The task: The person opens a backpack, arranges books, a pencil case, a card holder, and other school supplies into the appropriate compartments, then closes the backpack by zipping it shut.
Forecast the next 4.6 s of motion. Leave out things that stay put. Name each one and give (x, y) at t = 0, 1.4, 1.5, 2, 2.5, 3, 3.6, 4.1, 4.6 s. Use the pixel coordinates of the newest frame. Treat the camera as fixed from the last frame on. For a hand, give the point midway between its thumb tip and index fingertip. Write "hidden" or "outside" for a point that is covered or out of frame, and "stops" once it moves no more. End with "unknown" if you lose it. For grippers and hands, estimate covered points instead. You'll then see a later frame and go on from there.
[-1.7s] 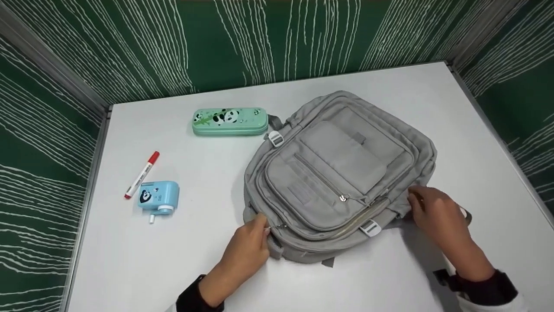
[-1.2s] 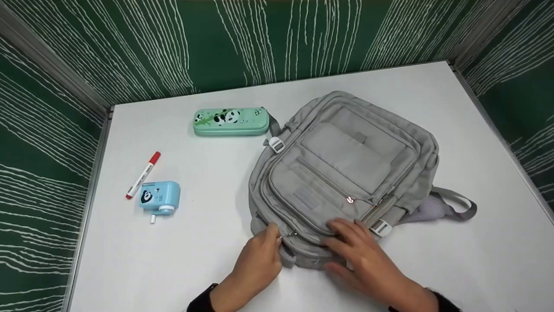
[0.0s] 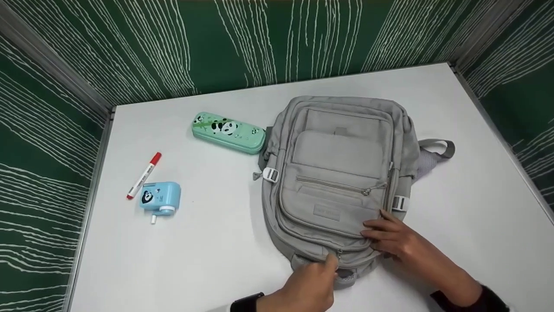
left hand: (347, 271) (356, 255) (356, 254) (325, 246) (282, 221) (281, 190) (281, 155) (272, 142) (237, 123)
right hand: (385, 248) (374, 241) (374, 240) (378, 238) (384, 237) (393, 235) (397, 234) (401, 226) (401, 212)

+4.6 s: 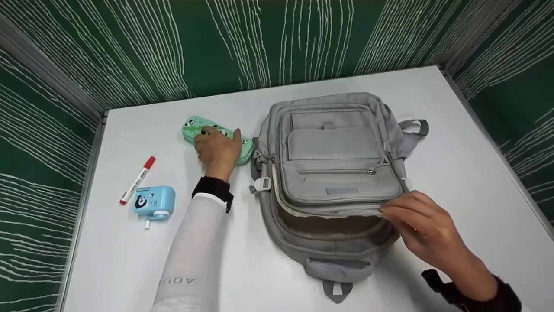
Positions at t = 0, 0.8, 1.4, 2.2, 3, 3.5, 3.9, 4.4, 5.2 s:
green panda pencil case: (216, 138) (212, 132) (218, 136) (335, 246) (325, 199) hidden hidden hidden hidden
left hand: (231, 126) (227, 132) (232, 154) (305, 235) (334, 193) (318, 160) (317, 175) (322, 194) (190, 185)
right hand: (396, 211) (398, 207) (397, 196) (403, 175) (403, 183) (403, 198) (400, 205) (395, 213) (390, 223)

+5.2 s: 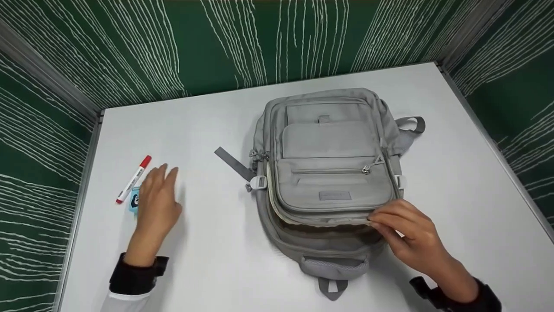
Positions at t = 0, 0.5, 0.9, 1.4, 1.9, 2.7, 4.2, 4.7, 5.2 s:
blue panda pencil sharpener: (137, 199) (155, 199) (157, 201) (180, 198) (219, 207) (299, 246) hidden hidden hidden
left hand: (185, 184) (161, 194) (163, 201) (188, 199) (225, 205) (308, 238) (325, 192) (303, 240) (267, 164)
right hand: (382, 221) (380, 226) (379, 227) (379, 224) (383, 214) (389, 195) (388, 206) (385, 213) (381, 226)

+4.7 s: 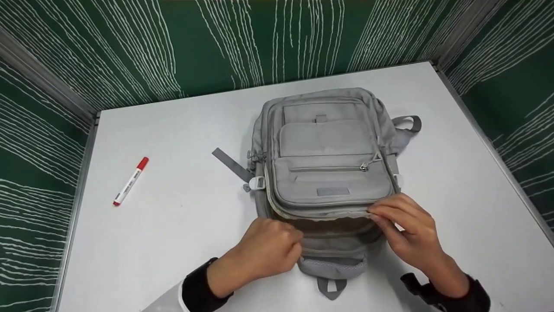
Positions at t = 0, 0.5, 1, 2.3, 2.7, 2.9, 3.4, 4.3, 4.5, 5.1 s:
left hand: (301, 240) (265, 164) (268, 154) (269, 166) (268, 172) (268, 173) (267, 175) (267, 178) (268, 182) (271, 202)
right hand: (382, 212) (378, 225) (374, 232) (370, 237) (368, 236) (368, 235) (361, 238) (321, 218) stops

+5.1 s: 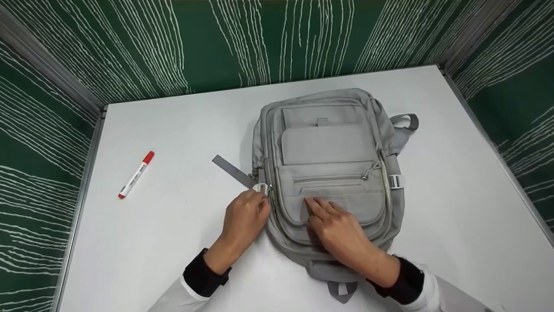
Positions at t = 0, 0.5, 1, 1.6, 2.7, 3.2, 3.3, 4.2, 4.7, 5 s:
left hand: (275, 198) (287, 231) (295, 245) (310, 259) (302, 237) (297, 228) (296, 228) stops
right hand: (325, 218) (324, 217) (324, 217) (326, 216) (308, 248) (313, 248) (317, 248) (352, 249) (389, 239) (393, 237)

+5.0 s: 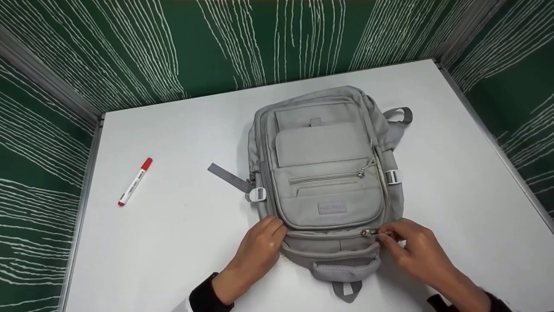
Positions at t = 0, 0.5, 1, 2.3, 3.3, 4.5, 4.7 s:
left hand: (291, 228) (291, 228) (286, 228) (289, 229) (289, 230) (318, 220) (319, 219)
right hand: (391, 235) (402, 232) (424, 225) (406, 151) (389, 138) (385, 148) (390, 151)

